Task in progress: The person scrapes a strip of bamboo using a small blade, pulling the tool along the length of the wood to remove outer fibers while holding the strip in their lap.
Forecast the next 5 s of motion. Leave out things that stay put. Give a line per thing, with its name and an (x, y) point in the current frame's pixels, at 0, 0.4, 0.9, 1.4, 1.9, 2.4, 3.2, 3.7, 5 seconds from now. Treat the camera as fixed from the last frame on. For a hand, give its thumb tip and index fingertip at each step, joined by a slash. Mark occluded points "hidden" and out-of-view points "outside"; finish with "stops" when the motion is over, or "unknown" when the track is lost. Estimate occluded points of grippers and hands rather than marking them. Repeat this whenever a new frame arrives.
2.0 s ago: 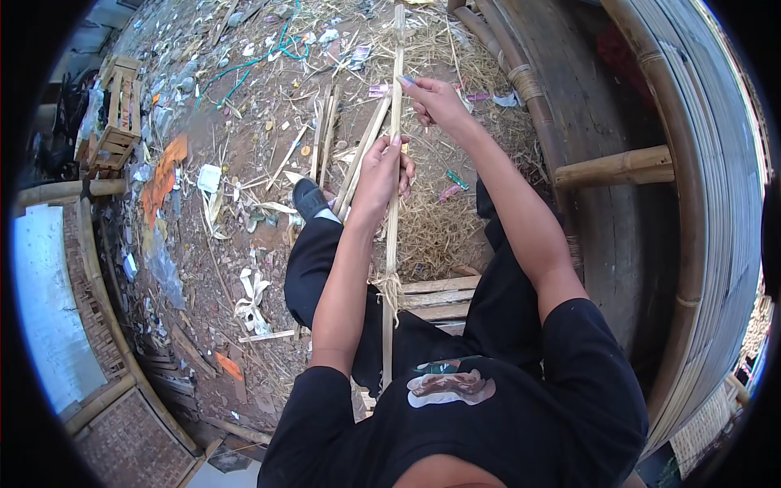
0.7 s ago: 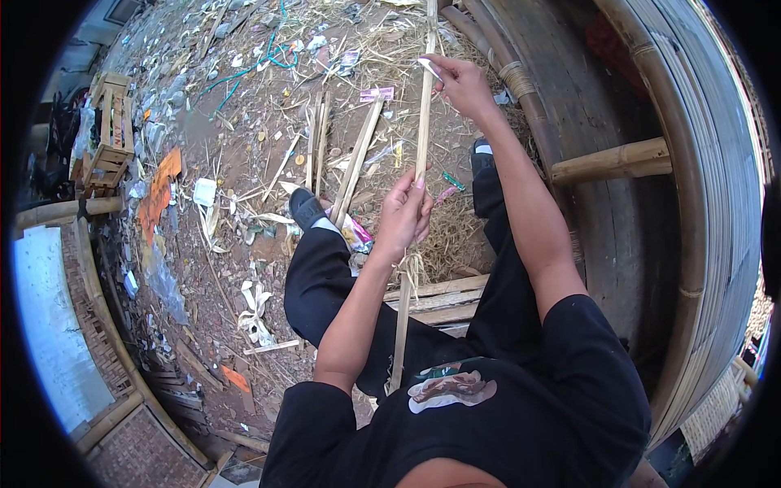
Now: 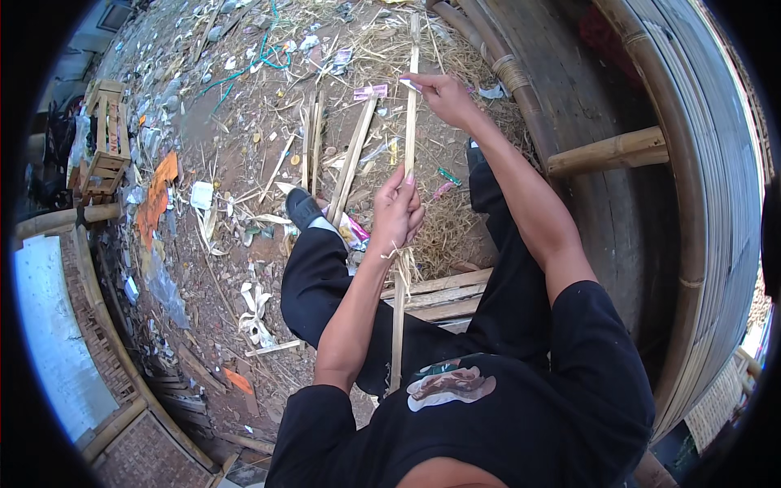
long bamboo strip: (408, 201) (410, 201) (405, 204) (401, 206) (389, 199) (389, 197) (399, 209) (402, 204) (375, 210)
small metal blade: (411, 85) (419, 89) (420, 82) (409, 88) (410, 70) (390, 79) (407, 97) (409, 89) (371, 146)
right hand: (419, 82)/(402, 72) (417, 88)/(404, 79) (414, 79)/(408, 71) (413, 85)/(405, 80) (409, 72)/(401, 60) (400, 79)/(384, 67) (410, 96)/(392, 88) (419, 83)/(399, 73) (384, 145)/(359, 138)

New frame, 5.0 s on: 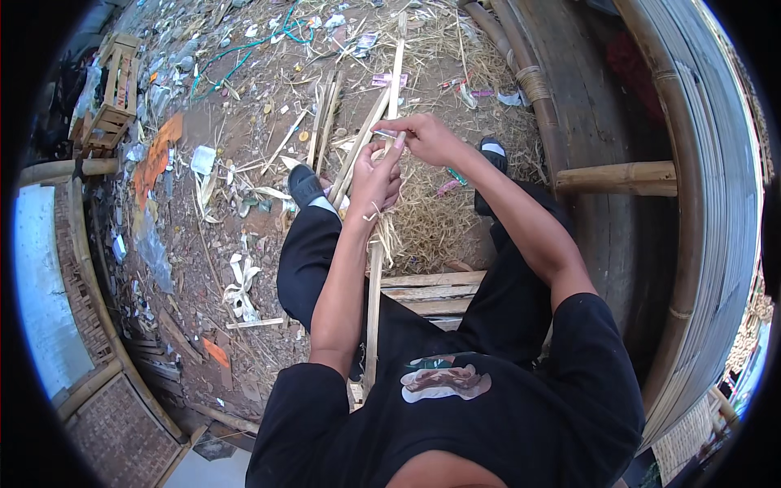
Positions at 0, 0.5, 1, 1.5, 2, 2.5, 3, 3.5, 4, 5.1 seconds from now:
long bamboo strip: (383, 198) (379, 183) (393, 173) (402, 184) (411, 190) (413, 194) (400, 198) (393, 189) (418, 188) (414, 198)
small metal blade: (388, 133) (388, 127) (398, 101) (420, 85) (429, 79) (422, 95) (400, 113) (397, 102) (438, 71) (436, 84)
left hand: (398, 137)/(393, 141) (348, 123)/(383, 133) (369, 121)/(395, 128) (414, 149)/(422, 151) (427, 150)/(422, 134) (426, 155)/(419, 140) (421, 147)/(413, 137) (412, 134)/(399, 133) (441, 162)/(440, 146) (428, 176)/(425, 154)
right hand: (401, 134)/(377, 124) (390, 131)/(378, 124) (385, 110)/(386, 88) (422, 85)/(410, 72) (440, 78)/(422, 61) (432, 91)/(415, 77) (416, 115)/(397, 104) (405, 112)/(389, 101) (440, 67)/(428, 53) (437, 82)/(428, 69)

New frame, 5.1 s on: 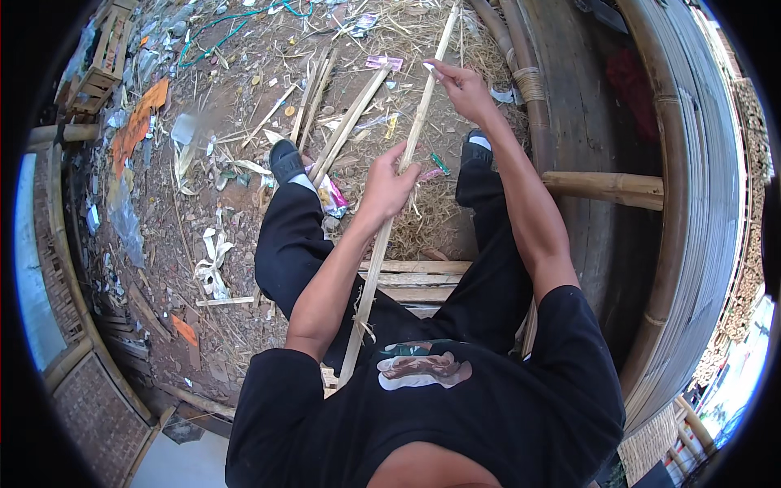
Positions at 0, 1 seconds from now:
small metal blade: (434, 71) (454, 50)
left hand: (416, 162)/(414, 140) (424, 157)/(414, 167)
right hand: (436, 69)/(428, 56) (459, 54)/(452, 39)

